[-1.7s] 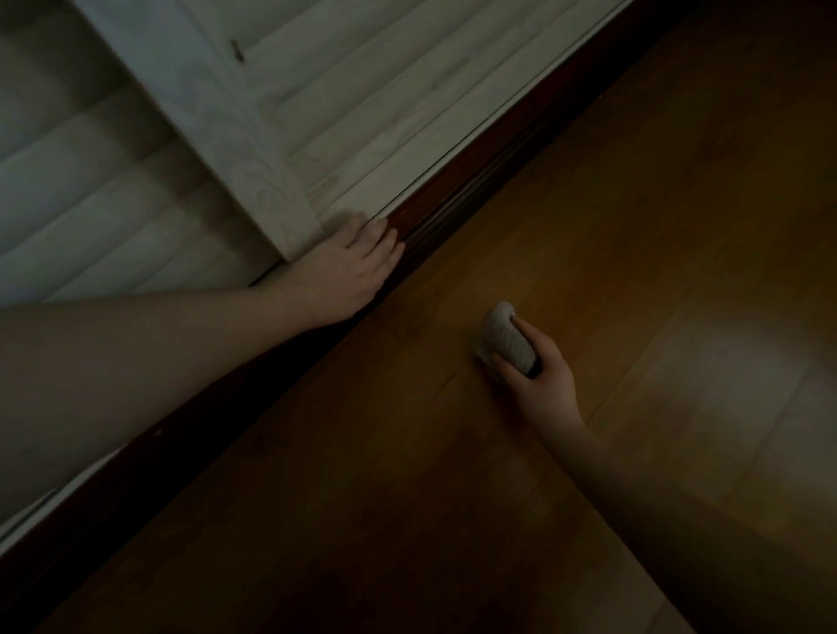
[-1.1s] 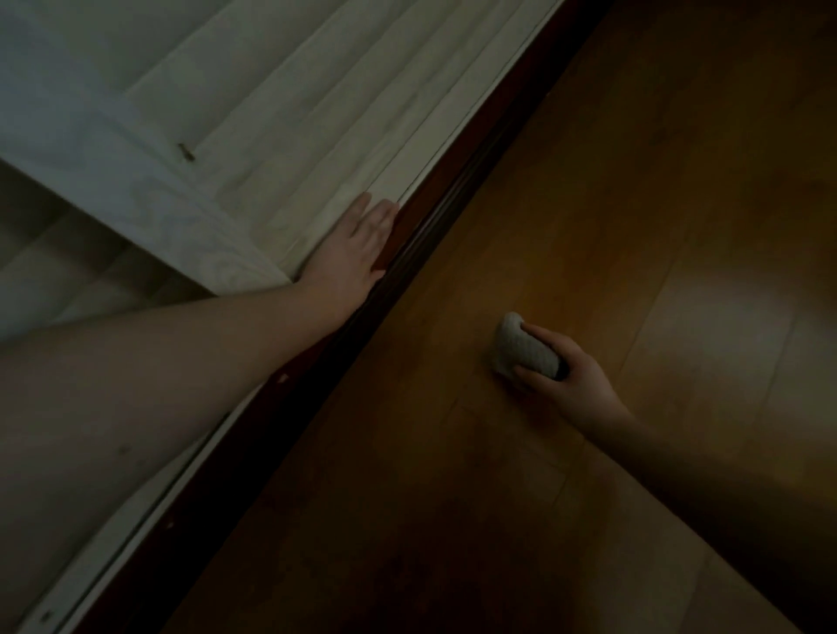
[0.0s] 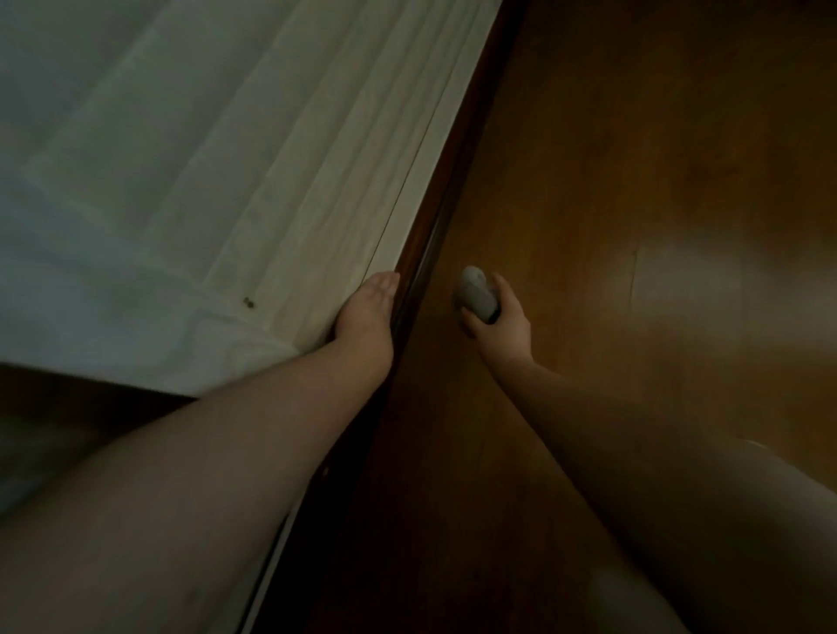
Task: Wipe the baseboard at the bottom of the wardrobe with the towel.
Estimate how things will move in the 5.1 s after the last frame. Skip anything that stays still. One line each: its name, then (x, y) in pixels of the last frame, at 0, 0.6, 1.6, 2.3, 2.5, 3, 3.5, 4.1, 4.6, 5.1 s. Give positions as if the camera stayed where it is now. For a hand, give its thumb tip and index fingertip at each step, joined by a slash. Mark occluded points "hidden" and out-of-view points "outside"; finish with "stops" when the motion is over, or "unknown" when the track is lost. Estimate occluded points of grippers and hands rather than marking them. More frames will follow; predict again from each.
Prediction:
gray folded towel: (476, 294) (459, 233) (414, 377) (443, 225) (432, 265) (399, 378) (444, 307) (439, 231) (405, 368) (390, 423)
right hand: (465, 310)/(495, 273) (447, 252)/(465, 224) (410, 404)/(418, 363) (441, 251)/(450, 216) (428, 294)/(438, 256) (392, 407)/(396, 361) (435, 326)/(444, 294) (436, 254)/(442, 221) (397, 395)/(395, 350) (388, 445)/(378, 403)

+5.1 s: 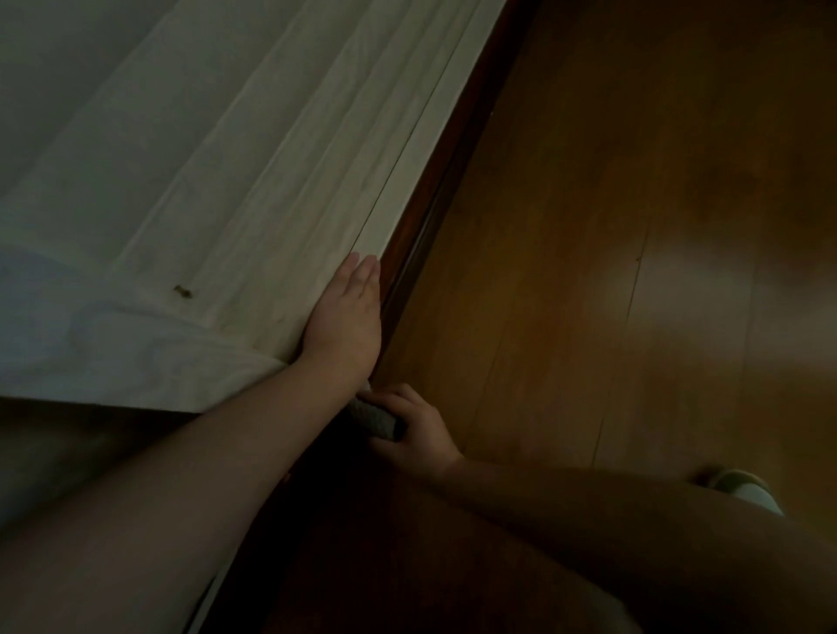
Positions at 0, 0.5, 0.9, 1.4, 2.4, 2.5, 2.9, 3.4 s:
gray folded towel: (374, 416) (484, 295) (586, 284) outside outside outside (580, 74) (524, 64)
left hand: (377, 320)/(380, 264) (388, 305)/(382, 260) (409, 309)/(405, 255) (496, 118)/(430, 134) (483, 103)/(462, 86) (488, 101)/(470, 84) (492, 107)/(488, 81) (466, 156)/(476, 107)
right hand: (371, 440)/(363, 393) (479, 320)/(479, 278) (576, 318)/(582, 253) outside outside (689, 13)/outside (571, 87)/(580, 56) (518, 78)/(529, 55)

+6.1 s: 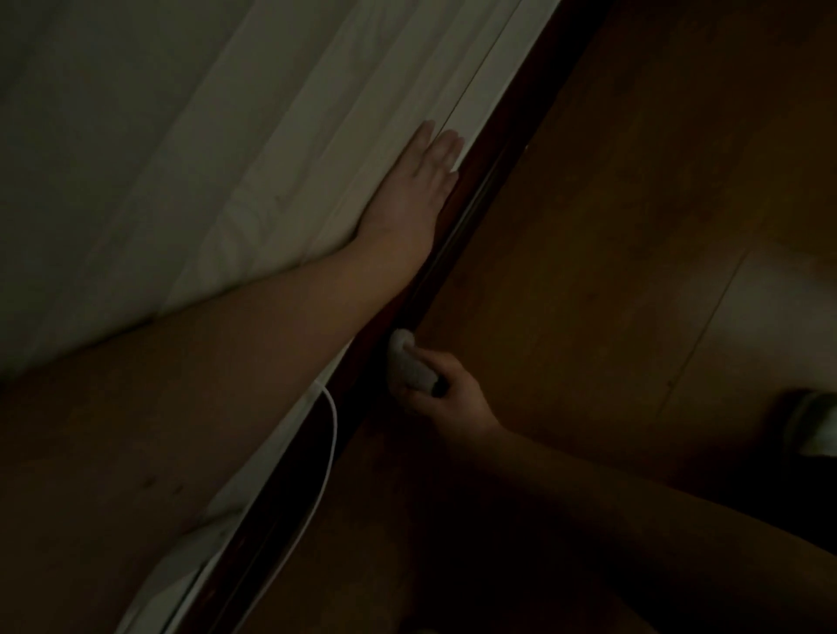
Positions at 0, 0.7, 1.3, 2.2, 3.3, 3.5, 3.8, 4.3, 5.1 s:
gray folded towel: (411, 365) (547, 123) (441, 279) (435, 325) (661, 11) (625, 9) (589, 67) (523, 195) (568, 81)
left hand: (438, 206)/(460, 164) (474, 182)/(469, 95) (470, 183)/(466, 102) (462, 209)/(465, 145) (513, 135)/(518, 81) (514, 132)/(521, 81) (512, 134)/(519, 87) (507, 130)/(521, 77) (499, 150)/(518, 99)
right hand: (403, 396)/(406, 351) (535, 149)/(555, 105) (433, 319)/(441, 264) (437, 350)/(429, 305) (650, 28)/outside (618, 24)/outside (582, 86)/(597, 54) (522, 206)/(518, 172) (555, 111)/(577, 64)

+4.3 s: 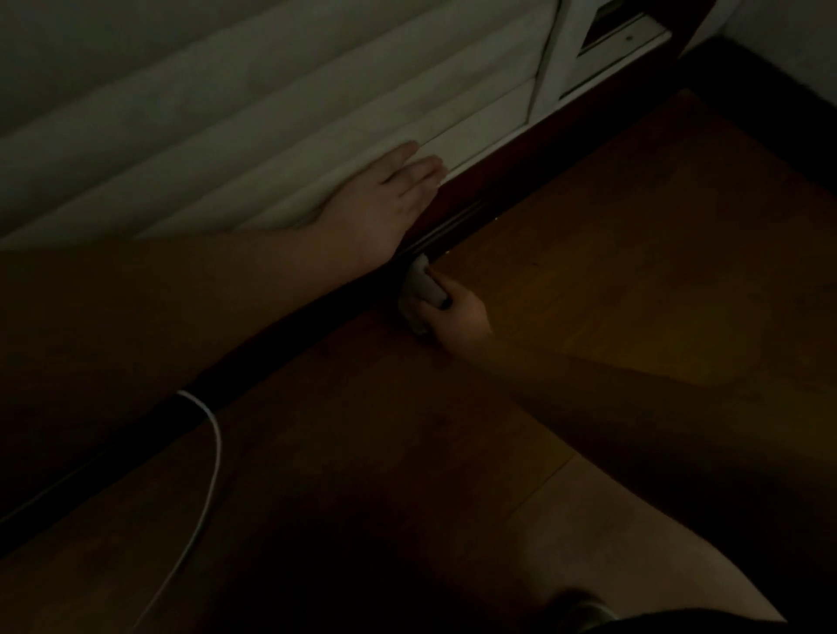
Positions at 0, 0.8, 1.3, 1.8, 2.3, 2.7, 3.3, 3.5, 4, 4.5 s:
gray folded towel: (422, 290) (500, 206) (395, 293) (559, 208) (541, 167) (422, 259) (437, 298) (538, 257) (584, 226) (615, 171)
left hand: (412, 226)/(443, 184) (398, 241)/(433, 203) (395, 244)/(430, 202) (399, 240)/(432, 203) (398, 241)/(435, 203) (396, 239)/(430, 199) (394, 237)/(431, 198) (404, 229)/(428, 189) (478, 188)/(498, 139) (472, 186)/(508, 151)
right hand: (415, 301)/(429, 267) (479, 228)/(515, 195) (376, 304)/(407, 272) (547, 225)/(572, 197) (523, 186)/(552, 152) (408, 282)/(428, 238) (437, 308)/(443, 268) (532, 263)/(553, 235) (579, 230)/(605, 203) (609, 180)/(635, 154)

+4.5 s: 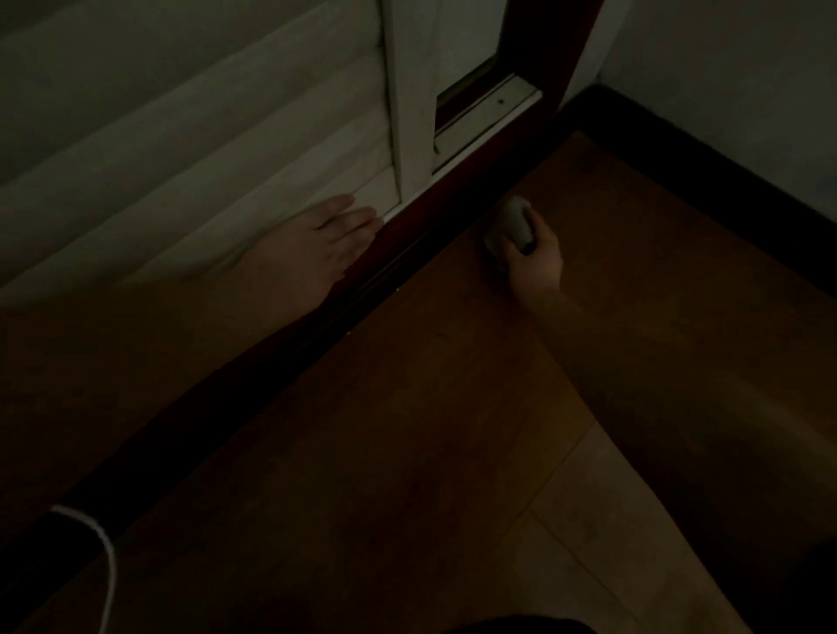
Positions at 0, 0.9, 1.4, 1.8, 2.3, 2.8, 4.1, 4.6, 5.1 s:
gray folded towel: (511, 227) (404, 291) (461, 278) (497, 190) (377, 315) (425, 309) (435, 297) (530, 290) (532, 296)
white slatted sliding wardrobe door: (203, 118) (203, 118) (203, 118) (203, 118) (203, 118) (203, 118) (203, 118) (239, 57) (157, 71)
right hand: (506, 238)/(529, 208) (391, 314)/(420, 274) (453, 305)/(475, 264) (487, 217)/(511, 179) (364, 339)/(381, 296) (423, 327)/(436, 286) (429, 325)/(443, 282) (523, 307)/(546, 270) (523, 315)/(548, 276)

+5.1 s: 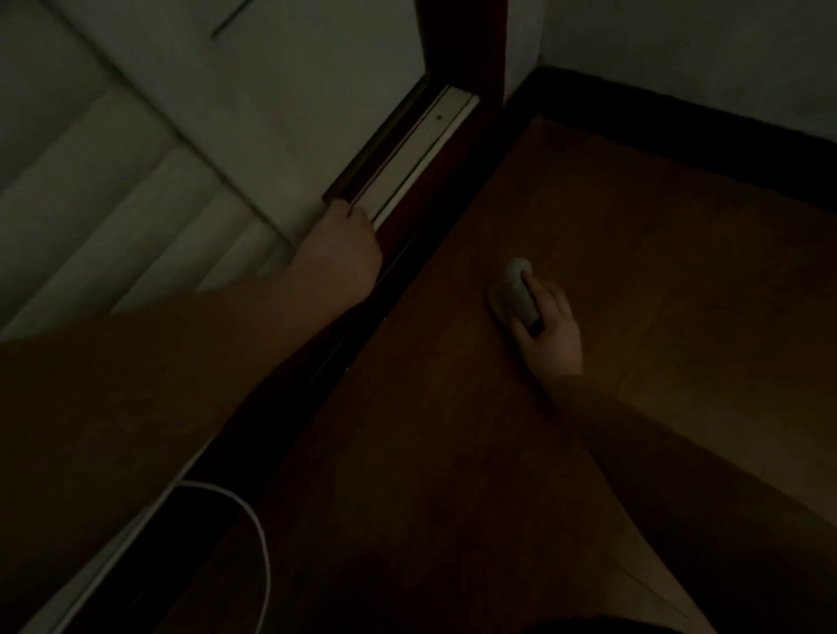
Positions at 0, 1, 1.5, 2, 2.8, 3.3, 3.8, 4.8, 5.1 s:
gray folded towel: (515, 295) (517, 294) (541, 246) (606, 187) (548, 193) (560, 117) (537, 123) (427, 284) (508, 207)
white slatted sliding wardrobe door: (124, 190) (291, 306) stops
left hand: (357, 254)/(348, 250) (406, 219)/(412, 168) (400, 222)/(411, 167) (407, 207)/(410, 167) (439, 143)/(446, 111) stops
right hand: (511, 316)/(527, 273) (513, 308)/(518, 267) (525, 255)/(551, 214) (586, 197)/(636, 145) (530, 204)/(560, 180) (552, 127)/(573, 110) (524, 135)/(544, 117) (416, 294)/(430, 272) (498, 209)/(521, 198)

